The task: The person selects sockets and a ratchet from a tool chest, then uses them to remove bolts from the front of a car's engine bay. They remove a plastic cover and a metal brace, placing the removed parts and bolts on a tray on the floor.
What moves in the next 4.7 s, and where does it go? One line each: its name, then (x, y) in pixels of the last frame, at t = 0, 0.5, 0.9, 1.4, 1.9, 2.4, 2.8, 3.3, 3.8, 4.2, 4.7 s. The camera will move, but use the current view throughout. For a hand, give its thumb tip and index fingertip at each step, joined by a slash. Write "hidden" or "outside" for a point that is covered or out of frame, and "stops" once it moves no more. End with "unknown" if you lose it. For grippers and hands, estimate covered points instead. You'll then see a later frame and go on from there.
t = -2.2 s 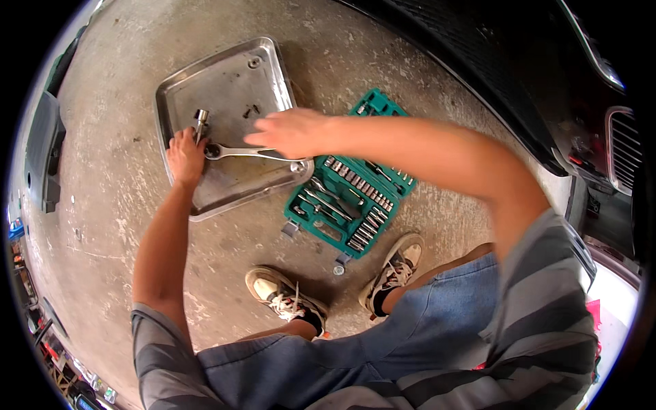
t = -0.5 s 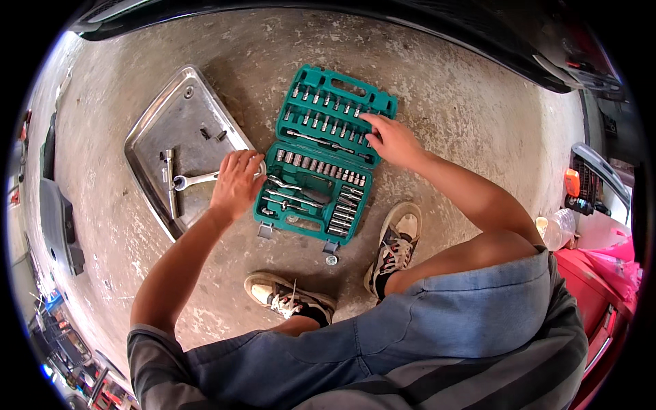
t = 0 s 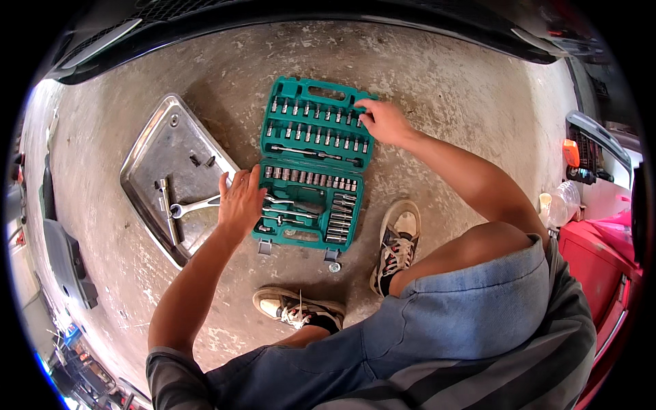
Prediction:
small chrome bit socket: (328, 137) (328, 137) (328, 137) (328, 137) (328, 137) (338, 138) (339, 140) outside hidden hidden hidden
left hand: (262, 191)/(256, 164) (255, 210)/(248, 183) (252, 223)/(250, 194) (254, 227)/(253, 200) (258, 232)/(256, 203) (258, 233)/(257, 203) (262, 209)/(255, 180) (338, 267)/(316, 168) unknown
right hand: (363, 116)/(358, 105) (376, 108)/(369, 108) (368, 132)/(361, 128) (351, 139)/(341, 131) (344, 141)/(338, 131) (340, 145)/(343, 136) (338, 144)/(344, 136) (487, 156)/(481, 151) unknown

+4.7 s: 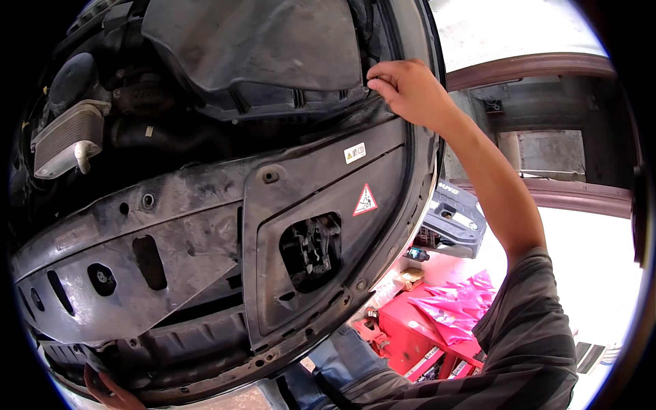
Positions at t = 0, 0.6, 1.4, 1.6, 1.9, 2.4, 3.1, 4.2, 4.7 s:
black-handled socket driver: hidden hidden hidden hidden hidden outside outside (353, 408) (321, 371)
left hand: (99, 371)/(87, 368) (98, 370)/(89, 369) (101, 376)/(98, 375) (110, 381)/(110, 379) (103, 374)/(120, 384) outside unknown
right hand: (374, 81)/(375, 76) (368, 79)/(374, 74) (369, 82)/(368, 76) (382, 87)/(377, 83) (402, 49)/(402, 48) outside outside (330, 402)/(337, 403) (306, 362)/(311, 364)

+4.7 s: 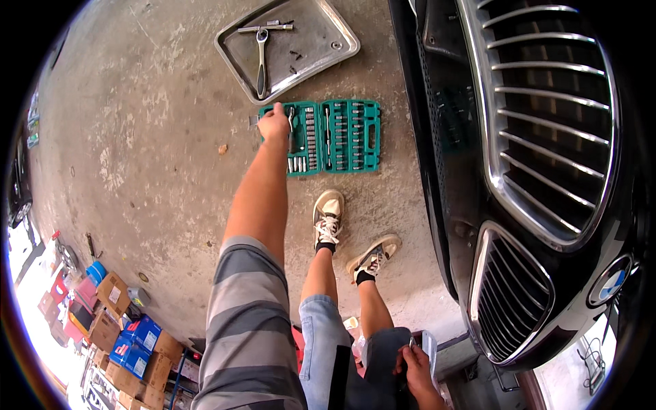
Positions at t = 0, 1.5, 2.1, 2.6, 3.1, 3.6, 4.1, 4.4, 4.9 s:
black-handled socket driver: (404, 369) (546, 398) (591, 324) stops
small chrome bit socket: hidden (539, 390) (582, 331) stops
left hand: (278, 104)/(280, 114) (537, 395)/(539, 389) (580, 318)/(582, 312) stops
right hand: (405, 348)/(399, 353) (550, 401)/(551, 398) (612, 326)/(602, 329) (612, 323)/(600, 326) (601, 337)/(602, 330) (595, 345)/(597, 341) (594, 345)/(598, 340) (595, 343)/(599, 337) (598, 340)/(603, 331)

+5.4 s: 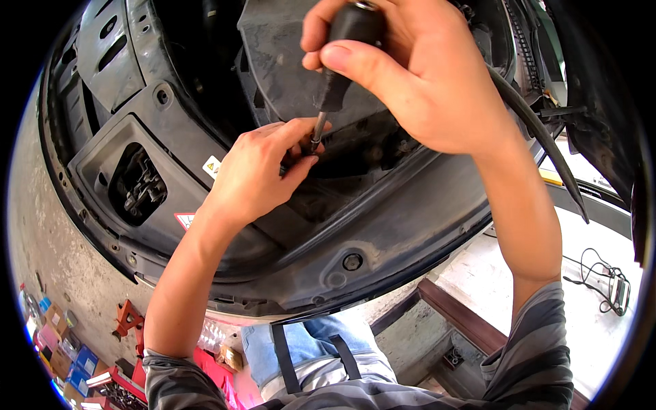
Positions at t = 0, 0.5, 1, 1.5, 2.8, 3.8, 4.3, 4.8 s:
black-handled socket driver: (337, 77) (311, 58) (444, 59) (437, 66) (437, 65) (426, 59) (425, 77) (424, 70)
left hand: (313, 162)/(321, 131) (314, 159)/(307, 133) (417, 119)/(407, 107) (402, 116)/(400, 105) (403, 116)/(400, 109) (409, 106)/(401, 94) (411, 103)/(401, 92) (415, 100)/(402, 81)
right hand: (338, 54)/outside (298, 36)/outside (436, 21)/(440, 10) (440, 59)/(455, 45) (441, 61)/(448, 50) (422, 36)/(440, 44) (434, 57)/(445, 55) (430, 57)/(437, 48)

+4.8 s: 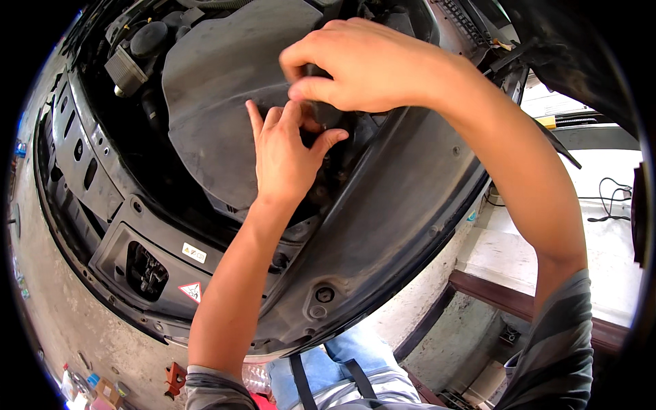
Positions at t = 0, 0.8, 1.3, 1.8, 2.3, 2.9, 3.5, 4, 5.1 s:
black-handled socket driver: (321, 102) (274, 81) (255, 150) hidden hidden hidden (320, 147) (351, 94) (171, 89)
left hand: (332, 130)/(314, 118) (308, 139)/(292, 116) (315, 176)/(313, 148) (325, 180)/(317, 166) (320, 206)/(324, 194) (315, 215)/(318, 204) (344, 151)/(335, 128) (313, 166)/(314, 138) (182, 156)/(183, 144)
right hand: (308, 94)/(317, 78) (257, 81)/(284, 68) (269, 94)/(269, 71) (254, 90)/(250, 104) (295, 73)/(268, 83) (303, 93)/(279, 71) (294, 110)/(308, 114) (376, 78)/(363, 74) (142, 104)/(152, 79)

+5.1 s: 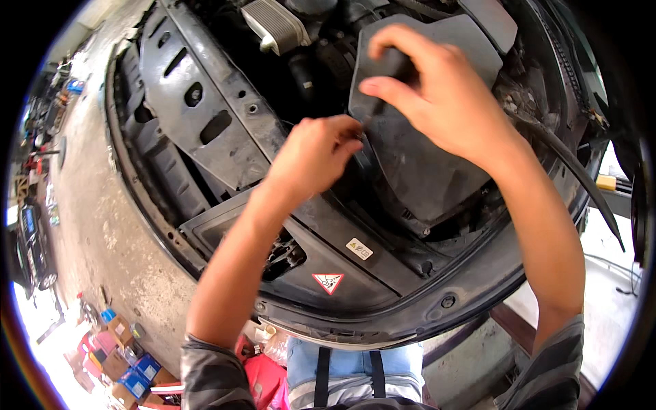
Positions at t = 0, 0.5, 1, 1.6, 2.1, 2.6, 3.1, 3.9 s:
black-handled socket driver: (385, 80) (355, 95) (361, 91) (320, 100) (321, 90) (330, 94) (335, 103) (350, 105)
small chrome bit socket: hidden hidden hidden (323, 128) (316, 132) (318, 132) (319, 133) (339, 133)
left hand: (359, 147)/(359, 134) (345, 137)/(344, 130) (344, 136)/(344, 128) (296, 248)/(305, 225) (125, 359)/(141, 362) (218, 404)/(222, 394) outside/(314, 401) (375, 149)/(347, 144)
right hand: (377, 88)/(388, 65) (333, 99)/(348, 81) (332, 96)/(356, 77) (312, 109)/(328, 91) (302, 90)/(309, 86) (333, 94)/(331, 84) (331, 98)/(351, 81) (333, 94)/(340, 81)

